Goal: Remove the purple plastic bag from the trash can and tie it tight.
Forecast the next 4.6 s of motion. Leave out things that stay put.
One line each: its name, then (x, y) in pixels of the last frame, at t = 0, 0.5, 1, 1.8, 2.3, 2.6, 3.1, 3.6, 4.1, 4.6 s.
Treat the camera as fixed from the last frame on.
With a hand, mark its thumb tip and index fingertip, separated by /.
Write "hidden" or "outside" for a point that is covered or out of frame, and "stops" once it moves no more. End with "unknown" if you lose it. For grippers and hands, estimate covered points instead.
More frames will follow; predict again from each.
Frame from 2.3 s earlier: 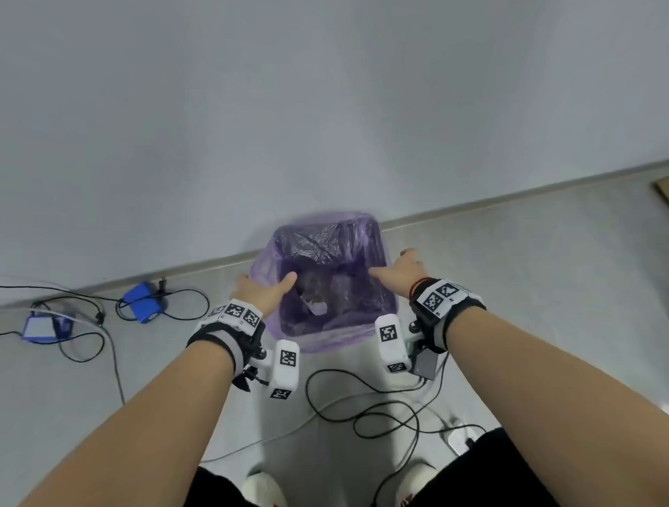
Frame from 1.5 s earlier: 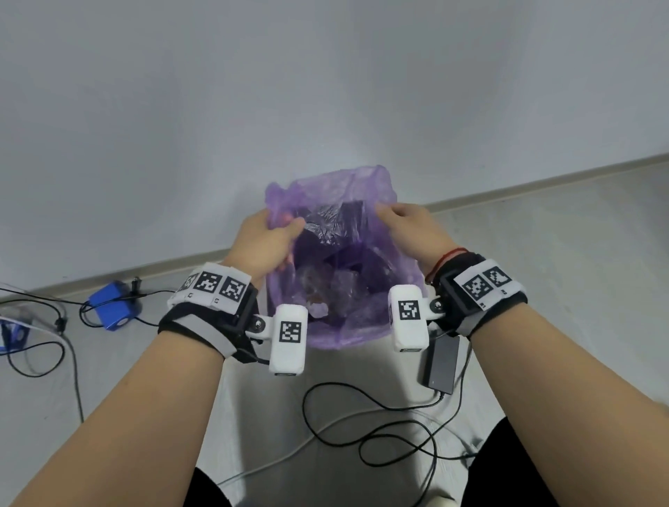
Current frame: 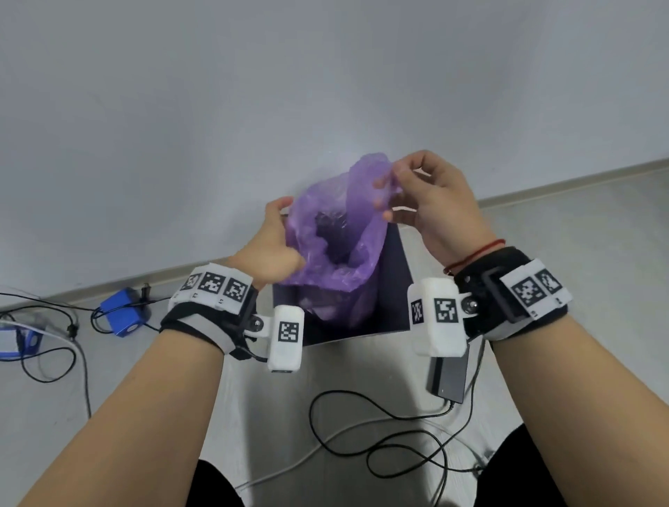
purple plastic bag with trash: (338, 240) (350, 257) (361, 239) (365, 243) (337, 261) (345, 260) (342, 258) (356, 248) (351, 255) (350, 277)
left hand: (299, 265)/(291, 204) (338, 284)/(345, 259) (269, 227)/(252, 186) (334, 200)/(333, 222) (287, 189)/(282, 199) (332, 190)/(308, 199) (251, 189)/(282, 199) (260, 174)/(267, 171) (266, 177)/(281, 202) (321, 210)/(324, 220)
right hand: (395, 167)/(400, 176) (380, 238)/(386, 218) (495, 188)/(507, 147) (395, 212)/(386, 202) (336, 298)/(346, 229) (342, 244)/(356, 259) (411, 299)/(385, 268) (396, 270)/(395, 261) (404, 225)/(411, 219) (372, 202)/(386, 224)

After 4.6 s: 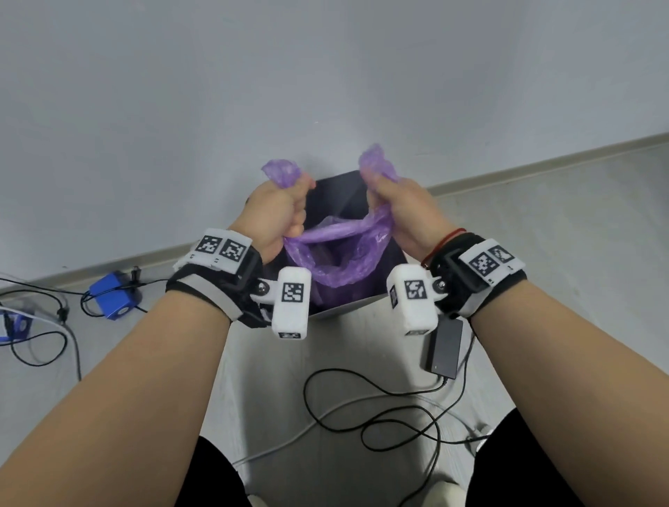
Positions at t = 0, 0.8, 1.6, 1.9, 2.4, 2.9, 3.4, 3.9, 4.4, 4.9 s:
purple plastic bag with trash: (338, 249) (335, 266) (335, 257) (332, 256) (339, 248) (342, 246) (336, 245) (329, 260) (333, 270) (316, 258)
left hand: (307, 180)/(310, 190) (351, 229)/(353, 235) (333, 189)/(337, 221) (336, 178)/(321, 201) (340, 244)/(355, 221) (333, 232)/(333, 204) (340, 188)/(340, 194) (253, 216)/(251, 236) (302, 246)/(290, 248) (306, 195)/(275, 233)
right hand: (359, 169)/(373, 192) (327, 202)/(309, 224) (321, 239)/(337, 213) (336, 221)/(334, 220) (346, 195)/(348, 224) (355, 174)/(342, 207) (347, 197)/(336, 210) (414, 218)/(425, 225) (351, 244)/(366, 234) (336, 199)/(348, 215)

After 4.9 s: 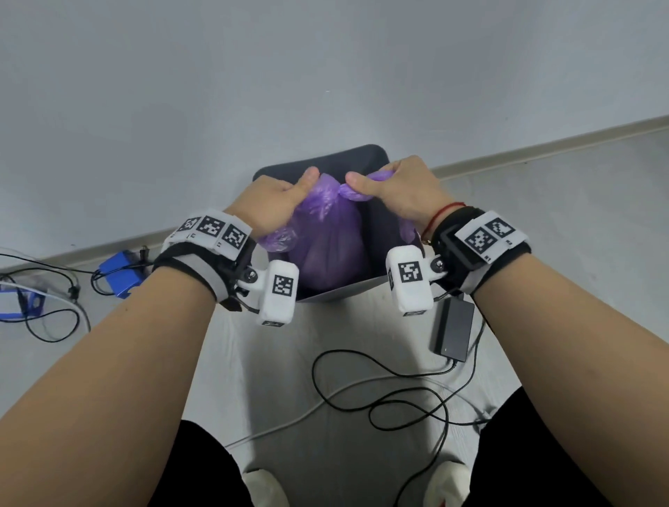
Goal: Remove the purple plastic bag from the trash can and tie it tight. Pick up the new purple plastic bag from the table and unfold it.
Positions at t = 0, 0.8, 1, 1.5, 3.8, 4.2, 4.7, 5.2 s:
purple plastic bag with trash: (327, 235) (336, 211) (383, 139) (469, 150) hidden hidden hidden hidden
left hand: (317, 168)/(284, 208) (348, 90)/(367, 141) (311, 116)/(307, 147) (402, 201)/(383, 195) unknown
right hand: (348, 173)/(360, 190) (359, 171)/(372, 167) (457, 20)/(457, 5) (517, 85)/(518, 94) unknown

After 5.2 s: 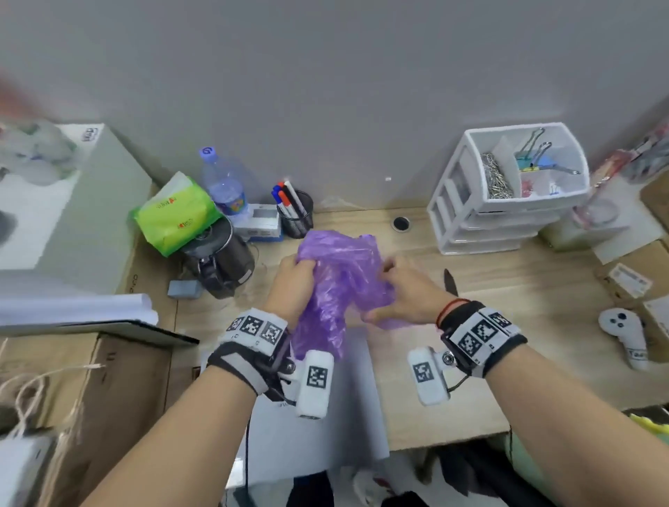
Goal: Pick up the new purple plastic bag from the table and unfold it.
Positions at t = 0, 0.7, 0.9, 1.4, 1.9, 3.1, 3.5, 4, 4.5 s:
new empty purple plastic bag: (340, 284) outside outside outside hidden hidden hidden hidden hidden
left hand: (317, 261)/(327, 267) outside outside unknown
right hand: (360, 319)/(374, 295) outside outside unknown

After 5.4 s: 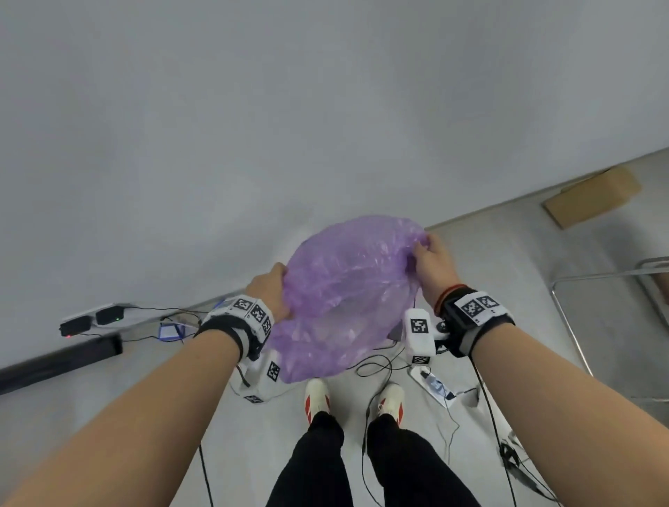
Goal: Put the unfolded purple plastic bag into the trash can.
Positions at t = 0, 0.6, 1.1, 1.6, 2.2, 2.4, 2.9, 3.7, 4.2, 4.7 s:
new empty purple plastic bag: (345, 293) (337, 275) (332, 285) (333, 288) (333, 285) (331, 280) (333, 284) stops
right hand: (411, 244)/(407, 242) (352, 293)/(352, 291) (344, 293)/(346, 295) (355, 268)/(358, 269) (339, 309)/(332, 278) (339, 304)/(336, 273) (365, 301)/(361, 270) (372, 272)/(374, 256) (349, 257)/(348, 261) (345, 266)/(348, 248)

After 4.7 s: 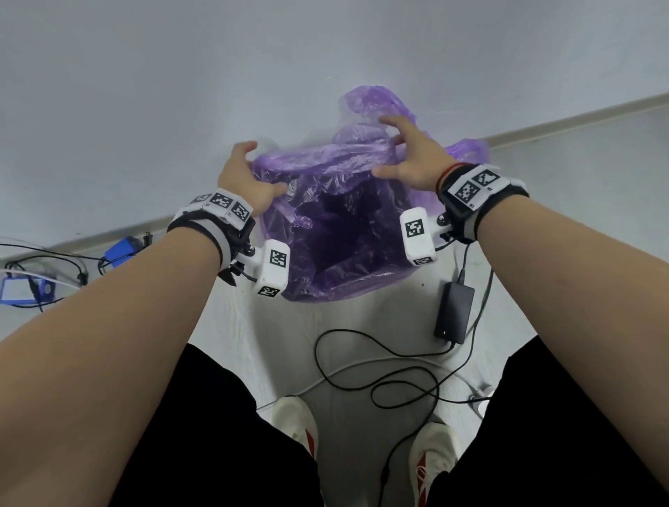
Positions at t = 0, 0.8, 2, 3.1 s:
new empty purple plastic bag: (337, 222) (337, 227) (333, 236) (313, 215)
dark gray trash can: (337, 226) (337, 229) (333, 237) (314, 217)
left hand: (285, 184)/(256, 147) (249, 188)/(248, 199) (271, 255)/(267, 257) (255, 241)/(249, 241)
right hand: (372, 169)/(382, 128) (407, 176)/(404, 187) (398, 267)/(394, 259) (361, 216)/(392, 184)

